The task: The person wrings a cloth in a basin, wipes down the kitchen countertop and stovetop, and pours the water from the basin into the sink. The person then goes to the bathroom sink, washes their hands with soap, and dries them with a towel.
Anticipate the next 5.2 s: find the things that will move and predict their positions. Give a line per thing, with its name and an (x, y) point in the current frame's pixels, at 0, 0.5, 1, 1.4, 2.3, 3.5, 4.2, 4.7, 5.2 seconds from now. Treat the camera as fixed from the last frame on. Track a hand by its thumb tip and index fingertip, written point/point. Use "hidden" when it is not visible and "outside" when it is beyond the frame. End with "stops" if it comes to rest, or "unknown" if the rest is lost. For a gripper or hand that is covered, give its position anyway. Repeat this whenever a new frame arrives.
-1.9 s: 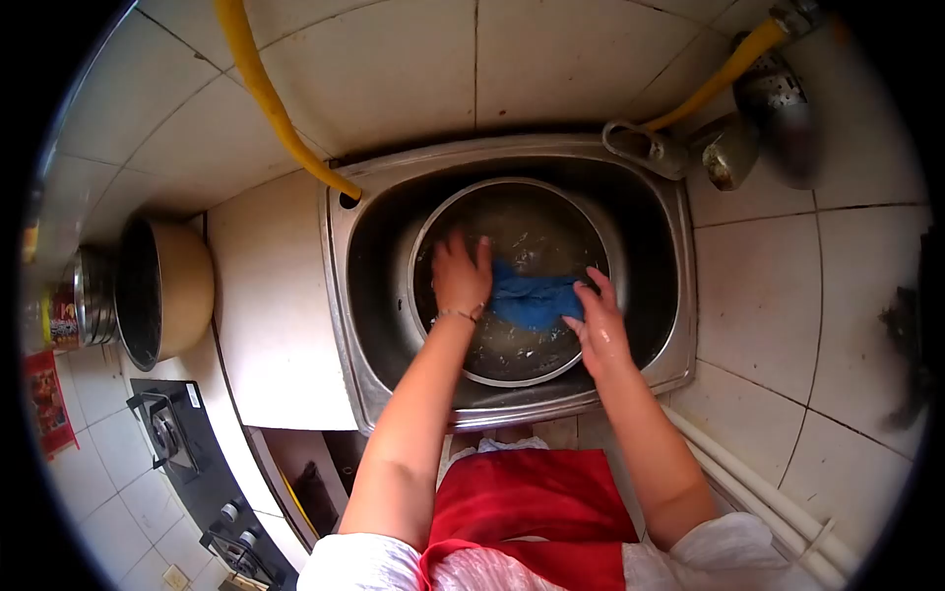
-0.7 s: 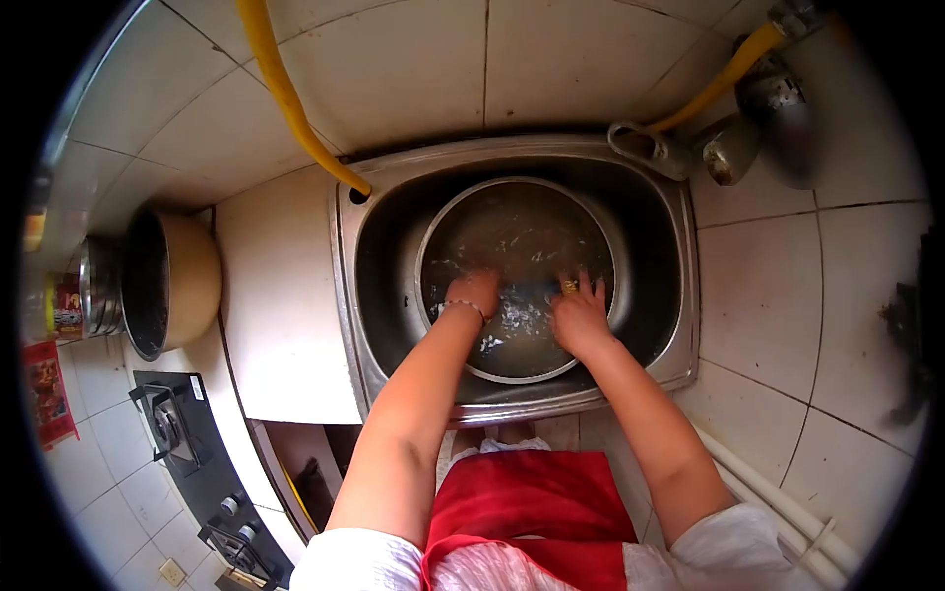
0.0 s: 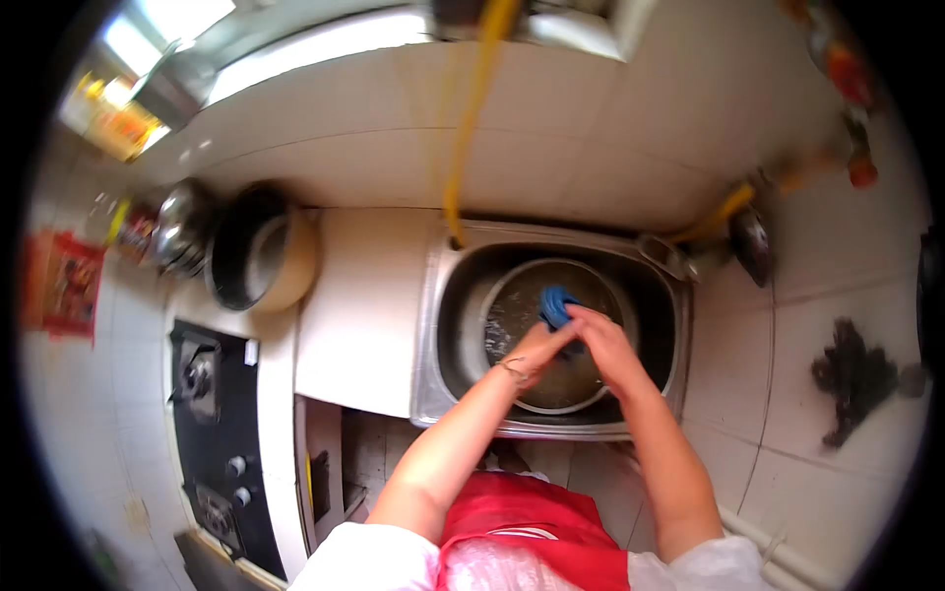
blue cloth: (557, 310) (579, 321) (608, 336) (560, 308) hidden (531, 357) (340, 573) outside outside
left hand: (572, 317)/(580, 322) (585, 364)/(586, 362) (587, 316)/(588, 288) (589, 320)/(568, 287) (607, 338)/(615, 313) (521, 360)/(513, 323) outside/(344, 573) outside outside
right hand: (578, 328)/(573, 307) (576, 333)/(554, 307) (587, 331)/(581, 324) (602, 301)/(565, 302) (591, 307)/(595, 296) (550, 360)/(538, 365) (340, 549)/(341, 545) outside outside

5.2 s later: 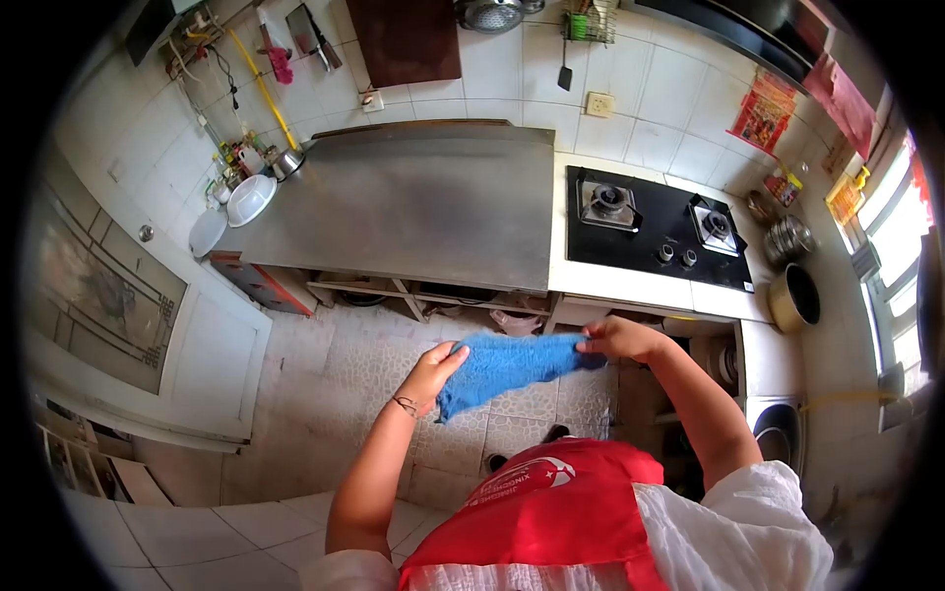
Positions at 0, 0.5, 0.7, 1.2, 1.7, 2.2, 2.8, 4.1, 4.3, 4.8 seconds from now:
blue cloth: (509, 365) (500, 232) (515, 235) (514, 221) (524, 155) (471, 165) (429, 238) (422, 151) (402, 160) (372, 231)
left hand: (467, 350)/(475, 356) (457, 227)/(463, 225) (458, 264)/(474, 253) (512, 232)/(513, 216) (523, 149)/(527, 143) (463, 168)/(467, 158) (415, 253)/(423, 239) (414, 151)/(416, 142) (391, 165)/(393, 155) (358, 253)/(362, 236)
right hand: (579, 350)/(585, 354) (564, 215)/(562, 211) (559, 259)/(558, 250) unknown

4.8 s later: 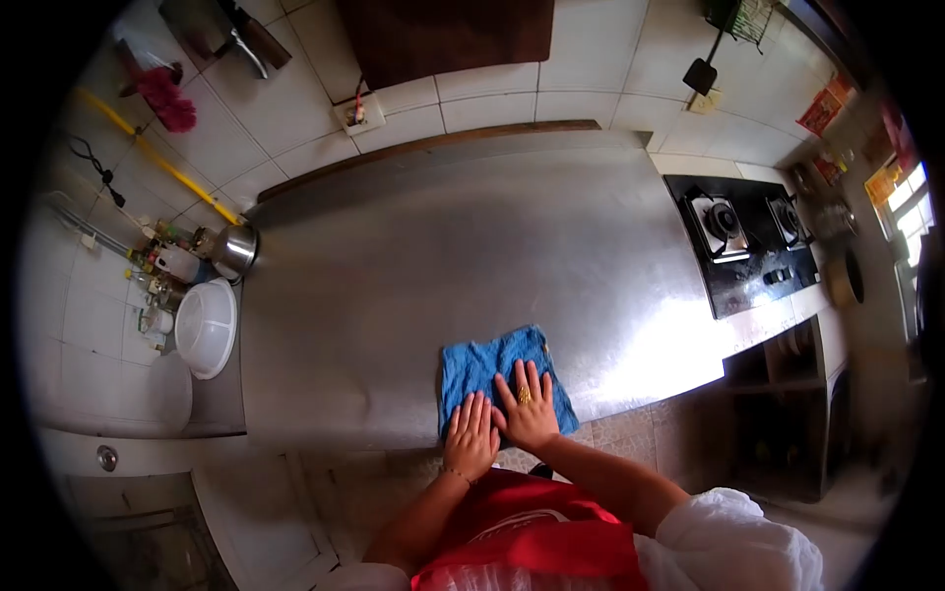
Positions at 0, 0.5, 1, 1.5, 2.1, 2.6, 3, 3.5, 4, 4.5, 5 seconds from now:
blue cloth: (499, 381) (445, 261) (421, 194) (286, 254) (408, 393) (331, 369) (294, 272) (282, 308) (468, 258) (676, 332) (355, 380)
left hand: (495, 427)/(487, 397) (435, 272)/(432, 248) (405, 197)/(407, 179) (279, 269)/(274, 251) (408, 429)/(399, 400) (323, 385)/(314, 365) (284, 277)/(281, 261) (278, 341)/(272, 322) (477, 285)/(468, 261) (666, 362)/(676, 338) (347, 414)/(338, 386)
right hand: (495, 408)/(501, 374) (441, 257)/(450, 233) (424, 184)/(441, 170) (280, 262)/(280, 245) (417, 416)/(424, 385) (324, 376)/(325, 351) (287, 267)/(293, 248) (272, 325)/(276, 301) (490, 271)/(491, 249) (680, 348)/(700, 337) (338, 390)/(342, 361)

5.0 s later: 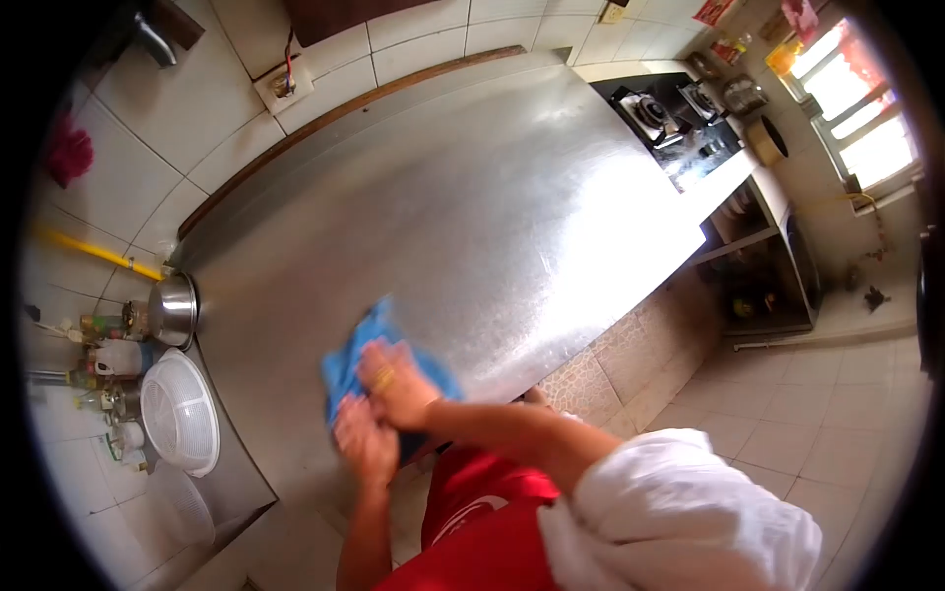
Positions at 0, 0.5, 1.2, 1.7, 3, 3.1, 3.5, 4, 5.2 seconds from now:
blue cloth: (384, 381) (307, 420) (667, 192) (688, 163) (697, 113) (699, 119) (704, 156) (711, 169) (747, 154)
left hand: (393, 423)/(367, 398) (319, 412)/(288, 412) (681, 206)/(671, 184) (697, 170)/(689, 155) (709, 123)/(699, 116) (710, 128)/(701, 123) (713, 163)/(699, 154) (722, 179)/(710, 169) (756, 172)/(750, 163)
right hand: (371, 402)/(360, 367) (539, 429)/(538, 398) (747, 440)/(749, 437) (769, 337)/(768, 337) (795, 258)/(790, 260) (797, 259)/(792, 260) (802, 266)/(797, 264) (808, 285)/(804, 284) (804, 247)/(800, 248)

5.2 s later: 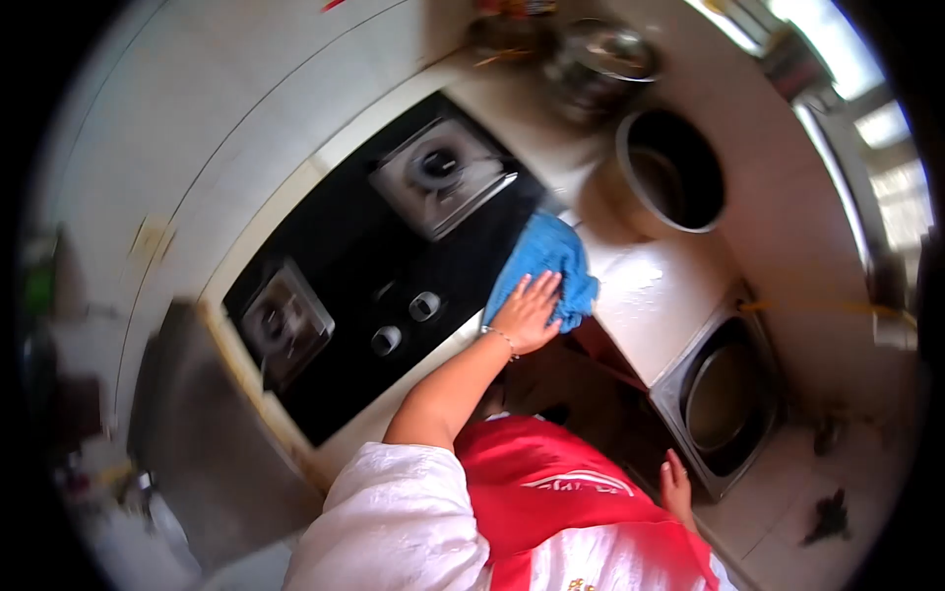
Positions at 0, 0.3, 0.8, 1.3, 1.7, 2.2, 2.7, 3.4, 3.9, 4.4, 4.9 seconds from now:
blue cloth: (546, 272) (407, 400) (382, 412) (557, 207) (487, 102) (491, 96) (617, 190) (631, 243) (647, 298) (693, 232) (720, 274)
tan pot with dark interior: (660, 174) (660, 174) (660, 174) (660, 174) (660, 174) (666, 176) (722, 280) (729, 293) (639, 180) (649, 164) (649, 164)
left hand: (559, 321)/(557, 291) (422, 424)/(405, 394) (421, 410)/(392, 402) (582, 212)/(565, 187) (492, 91)/(473, 88) (519, 102)/(494, 92) (643, 226)/(633, 200) (642, 306)/(645, 284) (649, 321)/(650, 290) (706, 233)/(703, 209) (726, 301)/(732, 291)
right hand: (665, 468)/(668, 454) (677, 432)/(677, 415) (714, 444)/(717, 426) (718, 394)/(721, 380) (709, 415)/(711, 407) (696, 224)/(693, 231) (734, 338)/(731, 330) (734, 364)/(732, 356) (673, 232)/(680, 229) (741, 358)/(731, 362) (721, 466)/(713, 464)

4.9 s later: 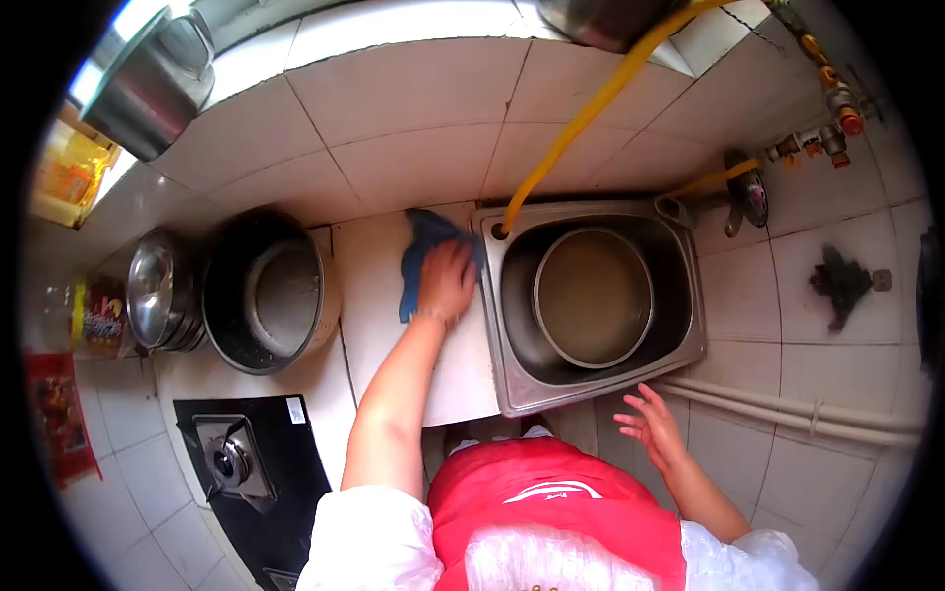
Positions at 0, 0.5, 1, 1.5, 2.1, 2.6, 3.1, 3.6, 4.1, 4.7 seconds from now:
blue cloth: (436, 256) (432, 432) (476, 299) (473, 231) (612, 369) (706, 308) (573, 294) (627, 298) (614, 307) (606, 302)
left hand: (471, 267)/(467, 247) (445, 454)/(442, 434) (514, 320)/(508, 301) (496, 240)/(487, 223) (623, 398)/(644, 392) (697, 296)/(708, 294) (566, 285)/(561, 267) (634, 302)/(620, 302) (599, 289)/(588, 282) (564, 271)/(558, 258)
right hand: (641, 403)/(641, 390) (683, 345)/(671, 335) (677, 353)/(666, 347) (686, 377)/(675, 373) (695, 423)/(684, 419) (682, 446)/(673, 442) (670, 342)/(658, 333) (621, 292)/(609, 297) (619, 300)/(603, 303) (642, 301)/(631, 305)

